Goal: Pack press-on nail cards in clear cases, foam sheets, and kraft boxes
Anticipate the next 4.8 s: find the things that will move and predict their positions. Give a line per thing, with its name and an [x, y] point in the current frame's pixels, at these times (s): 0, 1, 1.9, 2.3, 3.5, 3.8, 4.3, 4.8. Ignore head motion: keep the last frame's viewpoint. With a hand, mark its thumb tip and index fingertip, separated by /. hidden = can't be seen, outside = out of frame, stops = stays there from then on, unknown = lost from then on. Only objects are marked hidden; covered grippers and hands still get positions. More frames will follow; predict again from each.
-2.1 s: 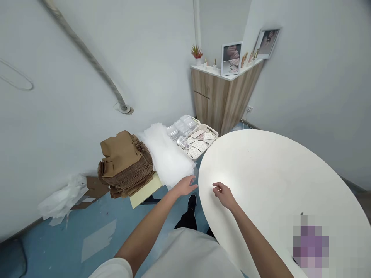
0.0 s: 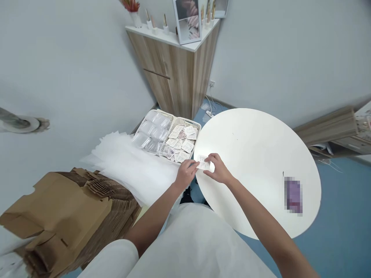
white card of pink press-on nails: [204, 164] [252, 191] [240, 186] [237, 187] [208, 163] [208, 164] [207, 165] [206, 160]
left hand: [197, 167]/[201, 164] [244, 191]/[241, 187] [232, 194]/[239, 175] [229, 194]/[235, 176] [202, 168]/[205, 156] [202, 167]/[205, 157] stops
right hand: [206, 172]/[206, 162] [262, 198]/[256, 192] [248, 194]/[247, 181] [244, 200]/[246, 182] [212, 171]/[213, 159] [212, 171]/[212, 160] [210, 174]/[215, 164] [207, 169]/[212, 159]

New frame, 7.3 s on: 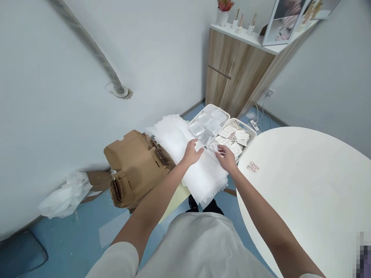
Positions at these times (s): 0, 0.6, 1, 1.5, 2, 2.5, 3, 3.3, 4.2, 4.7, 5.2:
clear hinged plastic case: [204, 138] [196, 129] [198, 135] [220, 182] [284, 246] outside outside outside outside outside outside
left hand: [202, 150]/[198, 140] [192, 133]/[190, 128] [192, 137]/[190, 132] [216, 179]/[212, 166] [277, 233]/[272, 217] outside/[341, 268] outside/[352, 266] outside/[365, 256] outside outside outside/[344, 267]
right hand: [216, 153]/[217, 147] [197, 140]/[199, 133] [203, 143]/[207, 136] [232, 186]/[233, 175] [300, 256]/[294, 239] outside outside outside outside outside outside

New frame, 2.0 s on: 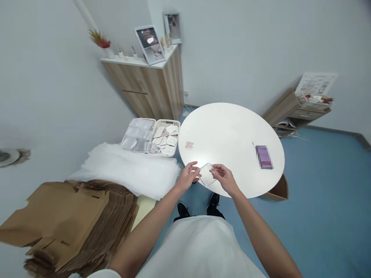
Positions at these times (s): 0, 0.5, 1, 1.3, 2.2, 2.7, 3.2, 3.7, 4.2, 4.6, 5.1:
clear hinged plastic case: [207, 174] [249, 164] [252, 159] [251, 158] [254, 160] [256, 158] [253, 160] [250, 159] [241, 161] [237, 164] [233, 162]
left hand: [200, 170]/[199, 164] [243, 164]/[240, 164] [247, 159]/[242, 158] [247, 172]/[242, 149] [255, 170]/[247, 153] [256, 170]/[248, 151] [245, 164]/[241, 162] [244, 167]/[239, 165] [236, 168]/[231, 163] [231, 171]/[229, 166] [229, 172]/[227, 167]
right hand: [213, 171]/[212, 166] [254, 164]/[251, 155] [256, 170]/[255, 158] [255, 169]/[254, 157] [254, 170]/[253, 156] [259, 166]/[256, 155] [259, 159]/[253, 155] [262, 151]/[247, 155] [248, 172]/[246, 165] [243, 173]/[241, 167] [239, 173]/[237, 167]

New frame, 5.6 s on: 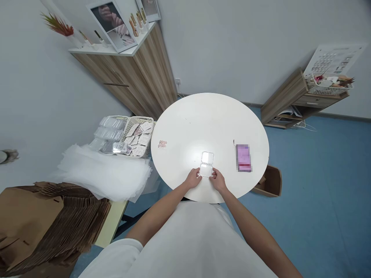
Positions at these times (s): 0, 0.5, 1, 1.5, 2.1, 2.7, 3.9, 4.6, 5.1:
white card of pink press-on nails: [162, 144] [162, 144] [162, 144] [162, 144] [163, 146] [163, 145] [206, 174] [206, 170] [206, 170]
left hand: [201, 178]/[202, 173] [198, 180]/[198, 172] [171, 176]/[172, 172] [158, 152]/[159, 145] [159, 150]/[162, 142] [160, 151]/[162, 141] [201, 181]/[203, 168] [201, 177]/[203, 166] [200, 176]/[199, 164]
right hand: [211, 178]/[212, 169] [212, 179]/[214, 170] [203, 178]/[203, 173] [172, 159]/[173, 153] [166, 150]/[169, 142] [167, 152]/[169, 141] [209, 182]/[210, 169] [210, 178]/[210, 166] [212, 177]/[214, 165]

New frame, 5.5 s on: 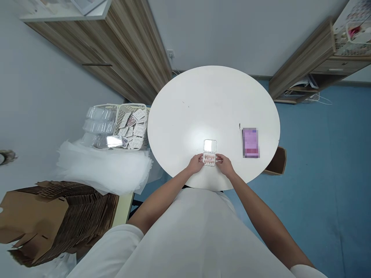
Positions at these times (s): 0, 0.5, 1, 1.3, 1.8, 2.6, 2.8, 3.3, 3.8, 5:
white card of pink press-on nails: [209, 159] [206, 164] [207, 169] [208, 171] [209, 170] [212, 167] [213, 164] [216, 169] [215, 164] [159, 136]
clear hinged plastic case: [210, 153] [206, 156] [207, 161] [210, 162] [211, 164] [212, 166] [213, 164] [216, 168] [214, 164] [159, 136]
left hand: [204, 164]/[206, 158] [199, 162]/[200, 157] [200, 167]/[200, 162] [201, 168]/[201, 163] [202, 167]/[202, 161] [201, 163]/[203, 159] [206, 169]/[207, 167] [211, 175]/[209, 183] [210, 170]/[208, 178] [157, 144]/[156, 135]
right hand: [218, 163]/[216, 155] [215, 165]/[214, 158] [222, 157]/[214, 157] [221, 155]/[216, 150] [229, 157]/[220, 154] [220, 171]/[221, 157] [221, 170]/[222, 156] [226, 173]/[224, 164] [224, 171]/[226, 156] [162, 143]/[163, 135]

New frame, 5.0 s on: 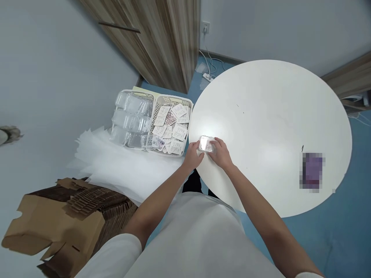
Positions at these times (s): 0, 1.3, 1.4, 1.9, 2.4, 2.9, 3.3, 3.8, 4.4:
white foam sheet: hidden hidden hidden [155, 163] [155, 163] [148, 167] [152, 156] [220, 162] [246, 162]
left hand: [203, 154]/[201, 141] [201, 183]/[195, 170] [199, 192]/[193, 178] [174, 208]/[169, 197] [156, 189]/[149, 179] [152, 192]/[144, 182] [149, 182]/[138, 176] [204, 182]/[201, 169] [238, 179]/[230, 164]
right hand: [208, 153]/[209, 143] [217, 173]/[217, 162] [214, 180]/[211, 169] [184, 188]/[178, 178] [160, 172]/[157, 165] [150, 172]/[143, 169] [164, 173]/[158, 164] [248, 193]/[247, 179] [273, 189]/[271, 178]

